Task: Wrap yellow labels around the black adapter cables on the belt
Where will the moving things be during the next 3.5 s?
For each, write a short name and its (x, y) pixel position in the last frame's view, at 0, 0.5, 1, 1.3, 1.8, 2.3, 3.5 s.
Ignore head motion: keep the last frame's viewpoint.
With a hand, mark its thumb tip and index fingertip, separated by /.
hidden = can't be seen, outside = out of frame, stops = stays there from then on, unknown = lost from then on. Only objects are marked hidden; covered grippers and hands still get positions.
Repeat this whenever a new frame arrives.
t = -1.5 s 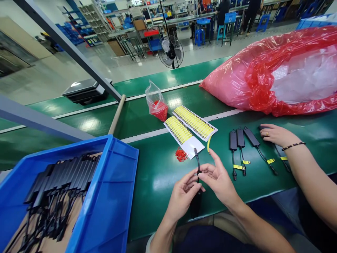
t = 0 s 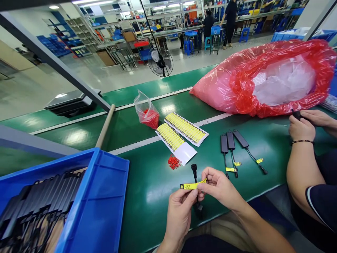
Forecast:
left hand: (198, 190)/(200, 187) (197, 191)/(200, 187) (199, 195)/(201, 192) (185, 196)/(186, 195) (183, 192)/(186, 197) (186, 188)/(187, 194) (187, 186)/(187, 191)
right hand: (195, 189)/(203, 182) (195, 185)/(198, 172) (199, 186)/(201, 189) (200, 187)/(203, 188) (200, 190)/(203, 191) (201, 190)/(203, 192) (201, 189)/(203, 194)

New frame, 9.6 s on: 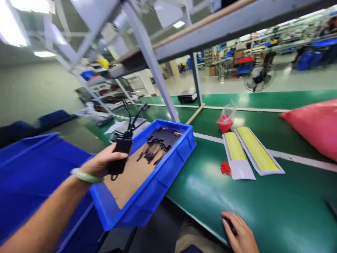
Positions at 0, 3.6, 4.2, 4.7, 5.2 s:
bunch of black adapters: (121, 149) (204, 192) stops
bunch of black adapters: hidden (203, 151) (203, 160) stops
right hand: (222, 223)/(218, 218) (222, 159)/(225, 153) (225, 160)/(223, 151) (238, 174)/(237, 176) (231, 172)/(231, 174)

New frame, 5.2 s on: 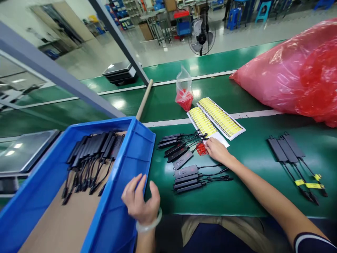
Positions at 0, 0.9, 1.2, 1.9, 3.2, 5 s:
left hand: (149, 184)/(144, 177) outside unknown
right hand: (205, 147)/(206, 147) (206, 147)/(211, 147) (207, 144)/(210, 146) (228, 160)/(226, 159) (233, 183)/(231, 178) (239, 168)/(238, 168)

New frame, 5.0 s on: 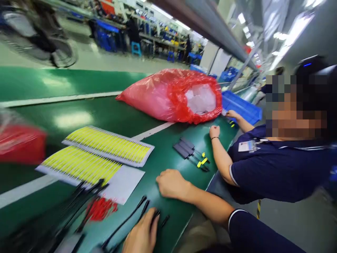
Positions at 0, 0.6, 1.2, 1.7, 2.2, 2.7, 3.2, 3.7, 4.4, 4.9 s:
left hand: (157, 216)/(161, 214) (155, 215)/(161, 211) (154, 210)/(157, 205) (155, 210)/(158, 203) (154, 210)/(159, 202) (156, 213)/(159, 210) (157, 214)/(159, 213) (157, 216)/(160, 215) (152, 212)/(155, 209) (150, 210)/(155, 205)
right hand: (163, 185)/(164, 185) (161, 175)/(161, 176) (161, 186)/(161, 190) (160, 198)/(159, 204) (159, 200)/(157, 205) (160, 207)/(162, 212) (160, 208)/(162, 213) (162, 210)/(164, 215) (168, 197)/(164, 201) (158, 194)/(150, 197)

